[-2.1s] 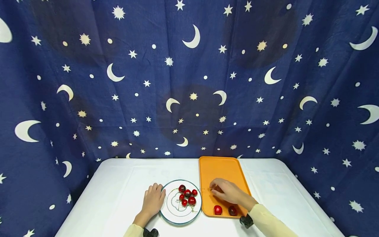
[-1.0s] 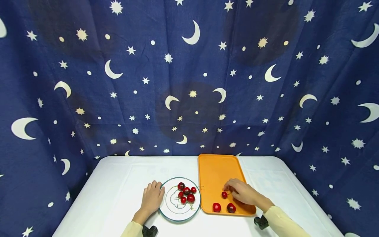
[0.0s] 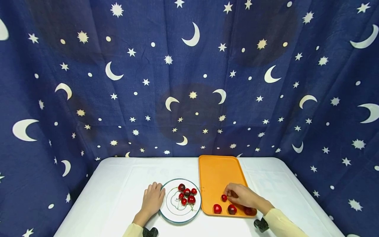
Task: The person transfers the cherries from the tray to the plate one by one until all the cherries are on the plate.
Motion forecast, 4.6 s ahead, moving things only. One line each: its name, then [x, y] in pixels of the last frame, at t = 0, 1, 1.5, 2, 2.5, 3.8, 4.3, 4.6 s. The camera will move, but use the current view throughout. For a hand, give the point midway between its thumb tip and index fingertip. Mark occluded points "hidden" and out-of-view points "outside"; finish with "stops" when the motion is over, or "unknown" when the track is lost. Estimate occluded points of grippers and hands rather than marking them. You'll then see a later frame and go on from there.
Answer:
small red cherry: [224, 197] [210, 188] [202, 189] [195, 189] [192, 189] [188, 189] stops
right hand: [233, 198] [221, 189] [212, 190] [206, 190] [205, 189] [237, 195] [240, 202] [241, 204]

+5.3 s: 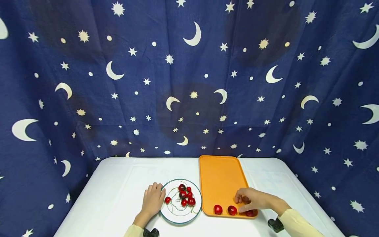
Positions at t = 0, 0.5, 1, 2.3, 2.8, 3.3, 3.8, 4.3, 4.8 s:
deep red cherry: [249, 213] [247, 210] [239, 197] [213, 184] [202, 188] [196, 191] [194, 192] stops
right hand: [244, 207] [248, 212] [242, 202] [218, 188] [206, 189] [201, 193] [200, 194] [197, 193] [206, 186]

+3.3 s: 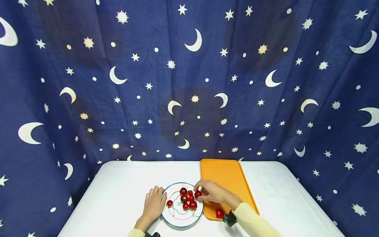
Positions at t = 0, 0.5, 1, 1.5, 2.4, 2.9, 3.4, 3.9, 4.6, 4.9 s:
bright red cherry: [219, 213] [219, 213] [219, 213] [219, 213] [219, 213] [219, 213] [221, 208] [215, 199] [206, 193] [202, 191]
right hand: [202, 196] [201, 197] [198, 196] [207, 189] [218, 206] [221, 210] [224, 211] [219, 203] [210, 195] [206, 194]

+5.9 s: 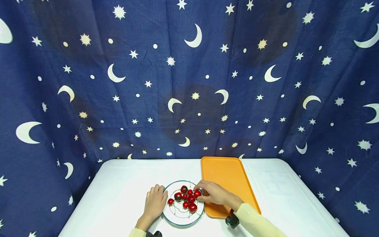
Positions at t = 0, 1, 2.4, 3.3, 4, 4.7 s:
dark red and black cherry: [236, 212] [236, 212] [236, 212] [229, 198] [226, 192] [214, 187]
right hand: [201, 196] [215, 189] [234, 210] [232, 204] [227, 199] [216, 191]

